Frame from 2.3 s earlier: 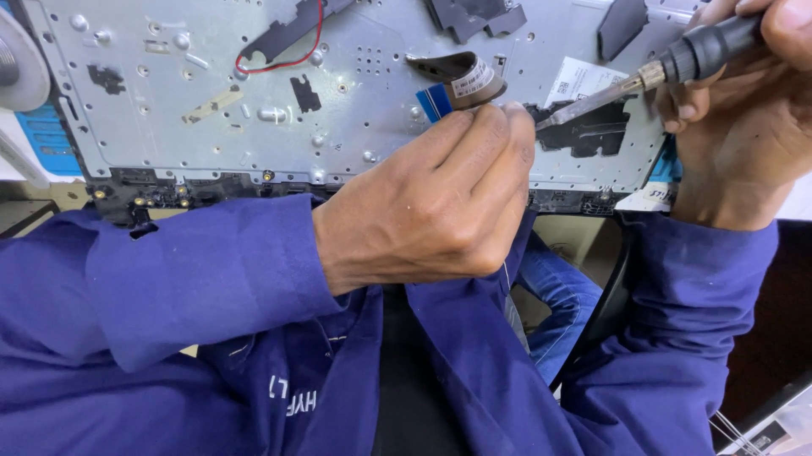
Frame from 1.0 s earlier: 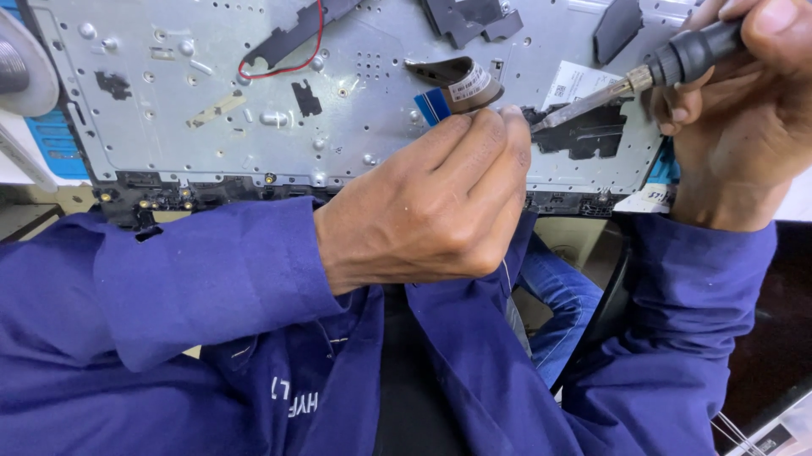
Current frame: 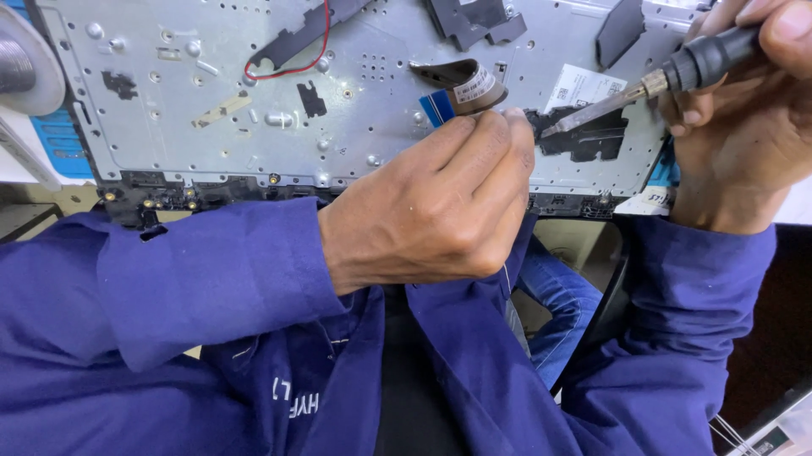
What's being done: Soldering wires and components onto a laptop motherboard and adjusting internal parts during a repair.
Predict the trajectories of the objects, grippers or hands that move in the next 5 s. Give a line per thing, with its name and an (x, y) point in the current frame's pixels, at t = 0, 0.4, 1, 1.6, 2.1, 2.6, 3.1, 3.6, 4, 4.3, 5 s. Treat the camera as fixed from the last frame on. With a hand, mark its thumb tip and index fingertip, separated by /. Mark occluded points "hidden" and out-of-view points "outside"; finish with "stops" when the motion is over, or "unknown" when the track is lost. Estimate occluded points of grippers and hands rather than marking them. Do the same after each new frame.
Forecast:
blue soldering iron: (726, 53) (716, 55) (727, 53) (717, 48) (710, 43) (727, 43) (730, 50) (748, 41) (747, 39) (739, 46) (787, 110)
flat black speaker cover with labels: (581, 134) (582, 132) (585, 135) (592, 132) (593, 130) (589, 130) (591, 131) (600, 131) stops
left hand: (516, 171)/(512, 144) (517, 168)/(514, 139) (521, 166)/(515, 144) (524, 166)/(522, 137) (525, 174)/(524, 135) (524, 174)/(520, 136) (524, 171)/(524, 133) (533, 168)/(532, 130) (540, 175)/(531, 136) (538, 171)/(529, 138) (540, 160)/(533, 135)
right hand: (783, 28)/(744, 28) (774, 27)/(736, 27) (784, 27)/(746, 26) (766, 21)/(727, 23) (762, 15)/(712, 24) (787, 14)/(741, 17) (772, 17)/(744, 27) (759, 11)/(754, 10) (765, 11)/(749, 13) (753, 22)/(742, 12) (807, 99)/(802, 89)

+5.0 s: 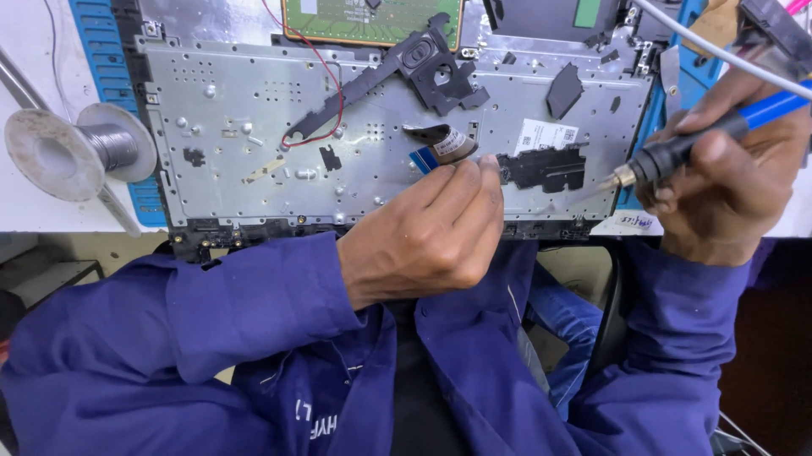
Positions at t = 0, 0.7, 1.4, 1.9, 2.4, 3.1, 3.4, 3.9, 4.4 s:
blue soldering iron: (691, 144) (646, 137) (646, 138) (660, 150) (648, 151) (646, 149) (650, 146) (661, 147) (648, 144)
left hand: (497, 194)/(492, 176) (505, 177)/(500, 171) (506, 186)/(503, 169) (502, 175)/(498, 170) (494, 164)/(495, 171) (493, 169)/(493, 172) (492, 165)/(495, 173) (498, 190)/(489, 187) (495, 187)/(487, 187)
right hand: (699, 136)/(702, 128) (649, 111)/(664, 109) (649, 110)/(663, 116) (664, 122)/(673, 135) (648, 119)/(663, 137) (646, 122)/(664, 131) (651, 117)/(668, 127) (666, 118)/(677, 129) (655, 116)/(665, 127)

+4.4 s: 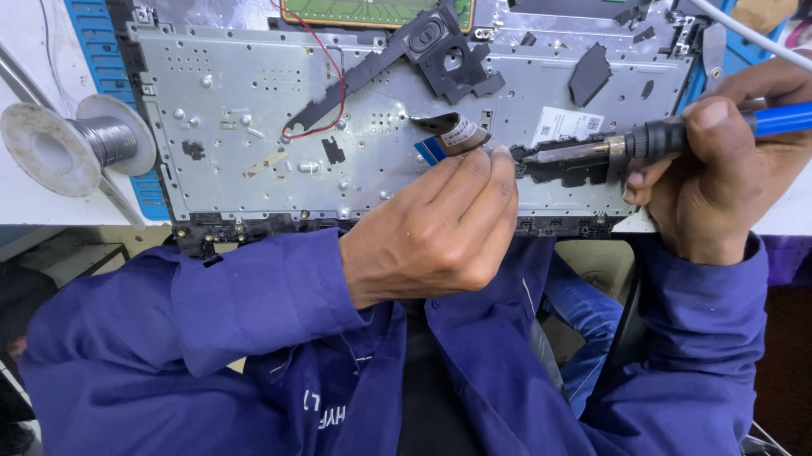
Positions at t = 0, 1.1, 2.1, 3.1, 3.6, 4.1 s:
blue soldering iron: (685, 134) (733, 134) (757, 136) (739, 144) (786, 223) outside
flat black speaker cover with labels: (562, 161) (566, 170) (533, 230) (533, 260) (522, 393) outside
left hand: (510, 182)/(501, 181) (513, 175)/(512, 157) (478, 186)/(511, 173) (474, 235)/(537, 205) (486, 358)/(527, 347) outside
right hand: (696, 102)/(706, 115) (765, 95)/(759, 76) (771, 104)/(763, 90) (754, 121)/(735, 89) (784, 224)/(763, 174) outside/(807, 269)

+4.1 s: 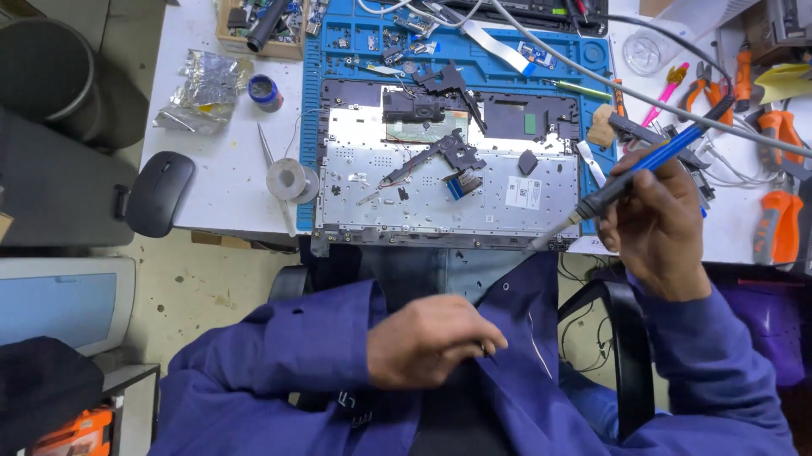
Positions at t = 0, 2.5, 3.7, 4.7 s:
blue soldering iron: (624, 181) (330, 142) (248, 116) (290, 123)
left hand: (487, 346)/(501, 346) (513, 366)/(522, 372) (463, 313)/(483, 320) (459, 311)/(482, 318)
right hand: (637, 172)/(616, 173) (344, 163)/(321, 128) (246, 138)/(222, 121) (324, 163)/(306, 94)

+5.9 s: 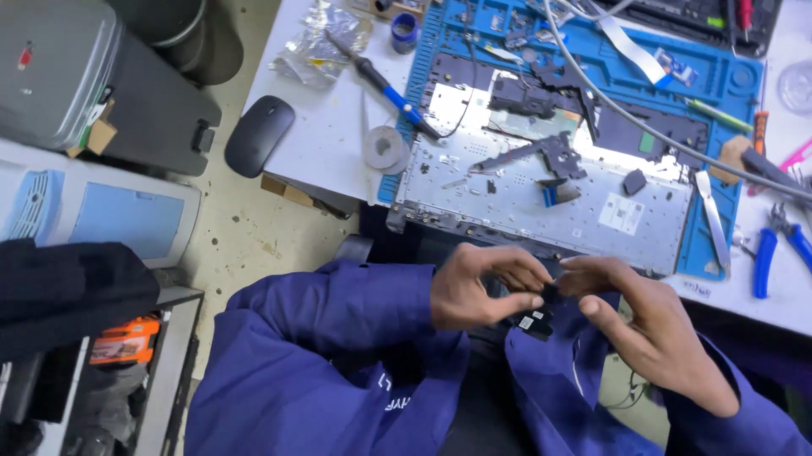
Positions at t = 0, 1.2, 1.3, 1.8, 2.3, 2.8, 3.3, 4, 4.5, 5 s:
flat black speaker cover with labels: (538, 313) (580, 273) (578, 277) (600, 266) (616, 253) (661, 256) (700, 247) (796, 249) (722, 248) (725, 246)
left hand: (543, 301)/(549, 280) (576, 272)/(581, 261) (577, 274)/(591, 266) (572, 262)/(584, 253) (570, 256)/(589, 248) (535, 144)/(551, 110) (522, 153)/(558, 127) (532, 145)/(574, 136) (485, 93)/(519, 51) (515, 112)/(521, 91)
right hand: (580, 300)/(561, 265) (580, 290)/(585, 275) (591, 281)/(594, 276) (611, 272)/(608, 275) (617, 264)/(635, 251) (655, 258)/(678, 262) (705, 249)/(714, 249) outside/(810, 260) (773, 282)/(733, 275) (736, 256)/(749, 250)

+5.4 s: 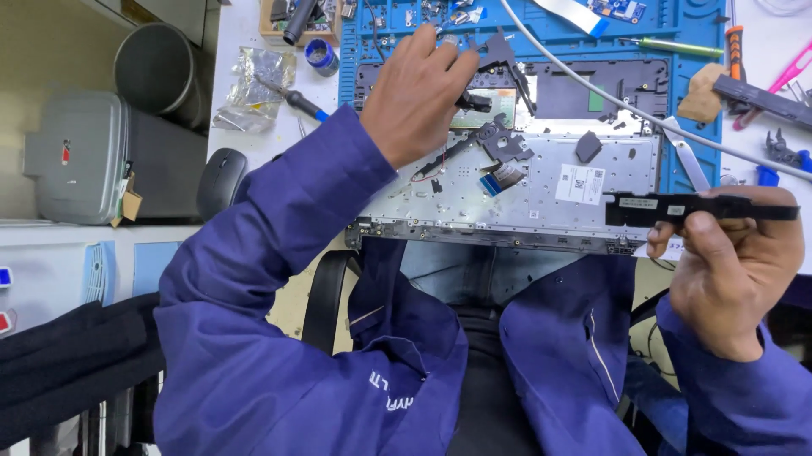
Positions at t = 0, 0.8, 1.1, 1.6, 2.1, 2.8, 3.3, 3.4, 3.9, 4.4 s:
flat black speaker cover with labels: (691, 209) (595, 246) (594, 239) (532, 236) (478, 228) (474, 222) (480, 221) (481, 224) (486, 228) (487, 229)
black speaker housing: (467, 101) (473, 221) (469, 216) (462, 217) (441, 234) (427, 220) (446, 224) (450, 224) (470, 228) (470, 229)
left hand: (432, 86)/(464, 65) (466, 240)/(467, 230) (466, 241)/(462, 227) (464, 255)/(457, 200) (457, 251)/(452, 200) (442, 228)/(444, 228) (457, 224)/(465, 218) (456, 224)/(464, 217) (461, 228)/(460, 223) (456, 232)/(461, 225)
right hand: (690, 211)/(713, 204) (602, 238)/(609, 218) (594, 243)/(600, 213) (531, 253)/(543, 216) (487, 238)/(481, 216) (484, 239)/(478, 221) (488, 239)/(490, 221) (490, 244)/(492, 221) (507, 237)/(508, 225) (506, 243)/(514, 228)

